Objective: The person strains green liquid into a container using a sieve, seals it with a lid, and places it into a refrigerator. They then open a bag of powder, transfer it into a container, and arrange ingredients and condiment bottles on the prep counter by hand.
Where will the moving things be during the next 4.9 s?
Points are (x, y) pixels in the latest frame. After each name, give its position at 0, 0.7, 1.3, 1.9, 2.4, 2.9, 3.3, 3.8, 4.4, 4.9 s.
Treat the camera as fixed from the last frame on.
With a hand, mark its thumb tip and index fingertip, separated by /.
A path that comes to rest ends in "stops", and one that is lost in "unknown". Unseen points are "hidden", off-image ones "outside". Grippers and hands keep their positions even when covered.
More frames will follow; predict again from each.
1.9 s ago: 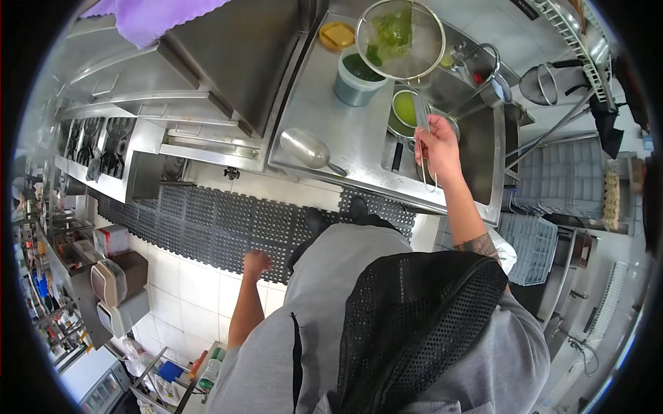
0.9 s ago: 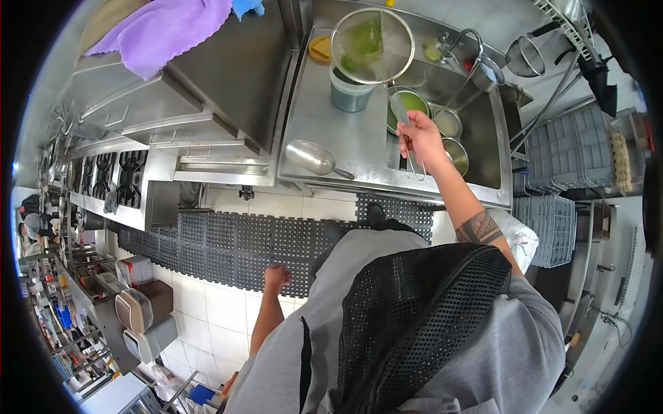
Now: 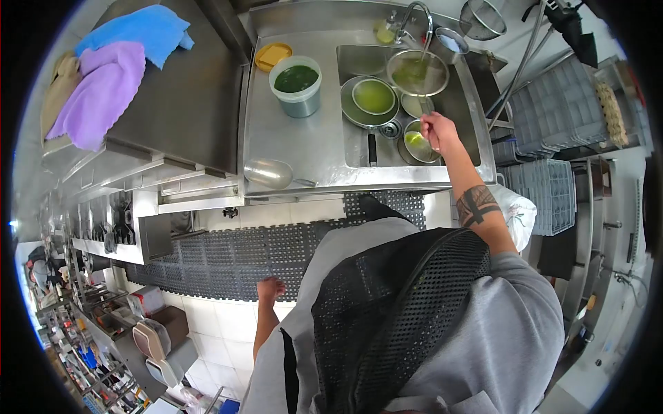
metal mesh sieve: (417, 75) (386, 95) (382, 93) (423, 82) (386, 96) (357, 77) (360, 68) (360, 70) (372, 85) (406, 86)
left hand: (276, 277)/(279, 277) (323, 272)/(321, 271) (343, 275)/(346, 276) (347, 270)/(347, 271) (332, 262)/(330, 261) (380, 295)/(382, 297) (352, 258)/(349, 258) (356, 291)/(357, 291) (339, 239)/(338, 239) (326, 276)/(326, 279)
right hand: (424, 117)/(424, 116) (413, 127)/(415, 132) (414, 129)/(416, 132) (481, 81)/(475, 73) (418, 48)/(417, 47) (406, 43)/(405, 44) (413, 34)/(410, 34) (411, 36)/(408, 37) (429, 72)/(425, 65) (451, 117)/(449, 108)

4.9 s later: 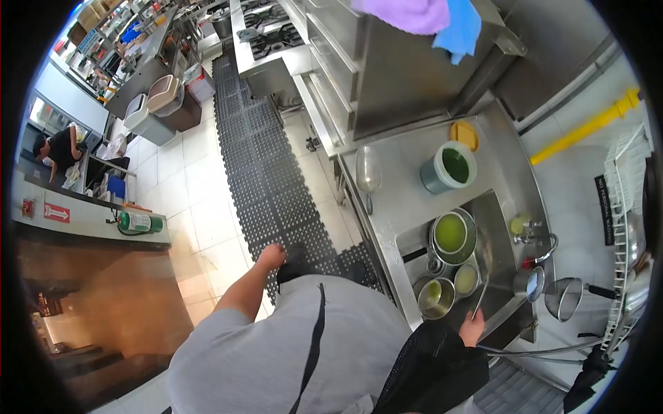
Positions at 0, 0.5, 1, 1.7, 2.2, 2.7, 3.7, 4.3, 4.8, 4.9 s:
metal mesh sieve: (483, 263) (412, 278) (520, 80) (167, 71) outside outside hidden hidden hidden hidden
left hand: (286, 253)/(282, 254) (234, 231)/(236, 232) (199, 193)/(200, 197) (163, 178)/(165, 180) (149, 94)/(151, 95) (173, 63)/(173, 65) (231, 33)/(235, 35) (235, 30)/(236, 33) (232, 29)/(234, 30) (229, 36)/(231, 38)
right hand: (470, 312)/(477, 307) (435, 329)/(434, 326) (510, 105)/(519, 88) (191, 76)/(194, 78) (209, 17)/(209, 19) outside outside (205, 34)/(208, 37) (204, 43)/(205, 47) (202, 44)/(203, 48)

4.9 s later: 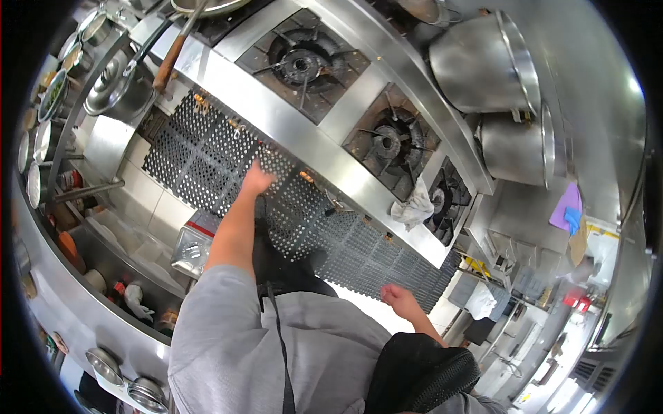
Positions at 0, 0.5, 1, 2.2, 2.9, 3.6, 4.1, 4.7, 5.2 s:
round yellow lid: (523, 213) (523, 213) (523, 213) (523, 213) (523, 213) (541, 228) (535, 250) (531, 247) (529, 244)
left hand: (275, 175)/(260, 165) (278, 266)/(271, 264) (410, 268)/(406, 267) (531, 258)/(531, 257) (525, 215)/(522, 214) (541, 232)/(542, 227) (530, 255)/(534, 252) (526, 253)/(529, 243) (527, 253)/(529, 243)
right hand: (383, 294)/(382, 293) (394, 342)/(393, 338) (402, 341)/(398, 340) (481, 322)/(480, 321) (513, 289)/(511, 288) (527, 270)/(526, 268) (536, 257)/(540, 252) (532, 256)/(532, 251) (533, 247)/(532, 242)

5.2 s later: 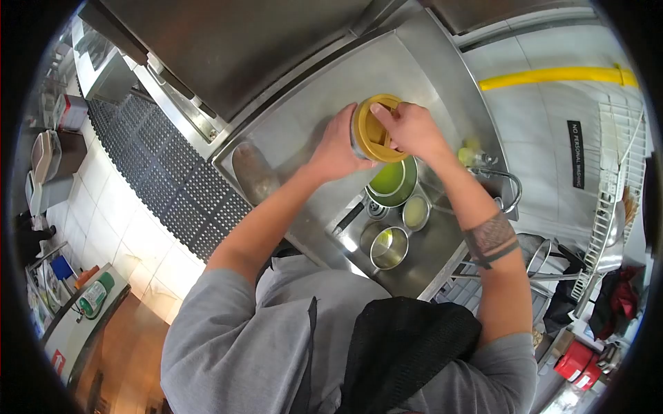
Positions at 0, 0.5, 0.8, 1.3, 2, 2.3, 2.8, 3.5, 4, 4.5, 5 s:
round yellow lid: (385, 128) (383, 127) (385, 129) (383, 121) (378, 121) (387, 126) (387, 126) (446, 204) (451, 222) (460, 223) (461, 216)
plastic container of green liquid: (359, 137) (358, 136) (358, 138) (359, 136) (355, 134) (364, 141) (378, 152) (422, 216) hidden hidden hidden
left hand: (374, 161)/(355, 103) (377, 161)/(358, 104) (375, 161)/(355, 105) (383, 157)/(366, 109) (374, 150)/(380, 103) (355, 130)/(352, 111) (367, 124)/(352, 114) (439, 204)/(438, 195) (456, 209)/(454, 204) (463, 211)/(463, 206) (451, 213)/(449, 204)
right hand: (379, 120)/(396, 115) (377, 144)/(394, 119) (395, 167)/(407, 129) (371, 148)/(395, 135) (371, 153)/(388, 122) (405, 150)/(421, 132) (480, 181)/(487, 172) (484, 208)/(473, 210) (481, 209)/(473, 210) (481, 208)/(473, 210) (474, 175)/(474, 179)

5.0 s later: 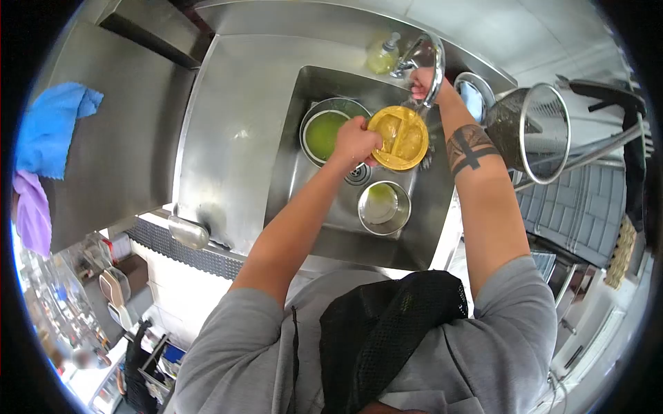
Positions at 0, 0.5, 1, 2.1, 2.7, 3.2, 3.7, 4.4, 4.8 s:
round yellow lid: (398, 138) (382, 158) (366, 197) (251, 296) (181, 357) (160, 378) (138, 367) (87, 327) (74, 298)
plastic container of green liquid: hidden hidden (382, 226) (257, 294) (192, 345) (175, 374) (152, 368) (99, 329) (92, 321)
left hand: (379, 142)/(369, 134) (362, 161)/(357, 150) (348, 195)/(354, 202) (205, 282)/(247, 263) (181, 346)/(177, 334) (169, 372)/(161, 365) (150, 367)/(140, 354) (96, 331)/(87, 320) (80, 301)/(76, 290)
right hand: (408, 71)/(412, 75) (396, 171)/(408, 137) (361, 228)/(397, 172) (297, 385)/(300, 364) (199, 381)/(196, 380) (182, 394)/(164, 395) (150, 382)/(140, 385) (90, 327)/(81, 326) (76, 305)/(68, 302)

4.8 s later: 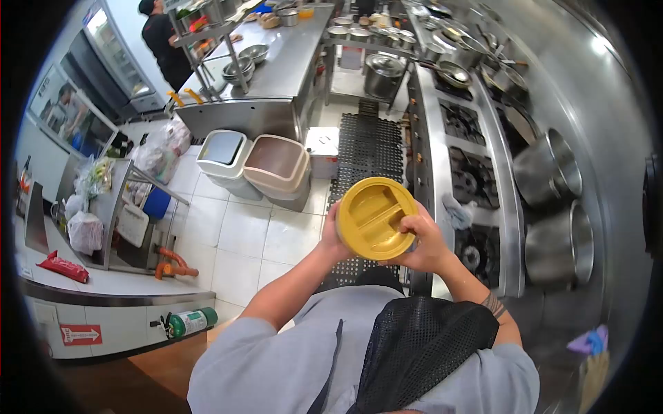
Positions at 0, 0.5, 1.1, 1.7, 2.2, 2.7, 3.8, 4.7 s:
round yellow lid: (377, 218) (266, 139) (146, 154) (113, 145) (114, 117) (129, 95) (132, 58) (101, 73)
plastic container of green liquid: (312, 290) (278, 165) (153, 169) (126, 137) (115, 122) hidden (133, 60) (101, 75)
left hand: (340, 200)/(374, 199) (264, 149)/(274, 138) (142, 168)/(152, 153) (113, 160)/(120, 156) (109, 127)/(112, 129) (127, 100)/(128, 105) (133, 63)/(129, 62) (104, 74)/(99, 75)
right hand: (384, 262)/(401, 226) (291, 156)/(279, 129) (155, 159)/(149, 142) (115, 138)/(112, 129) (117, 118)/(116, 111) (133, 93)/(130, 87) (136, 57)/(135, 54) (110, 48)/(107, 48)

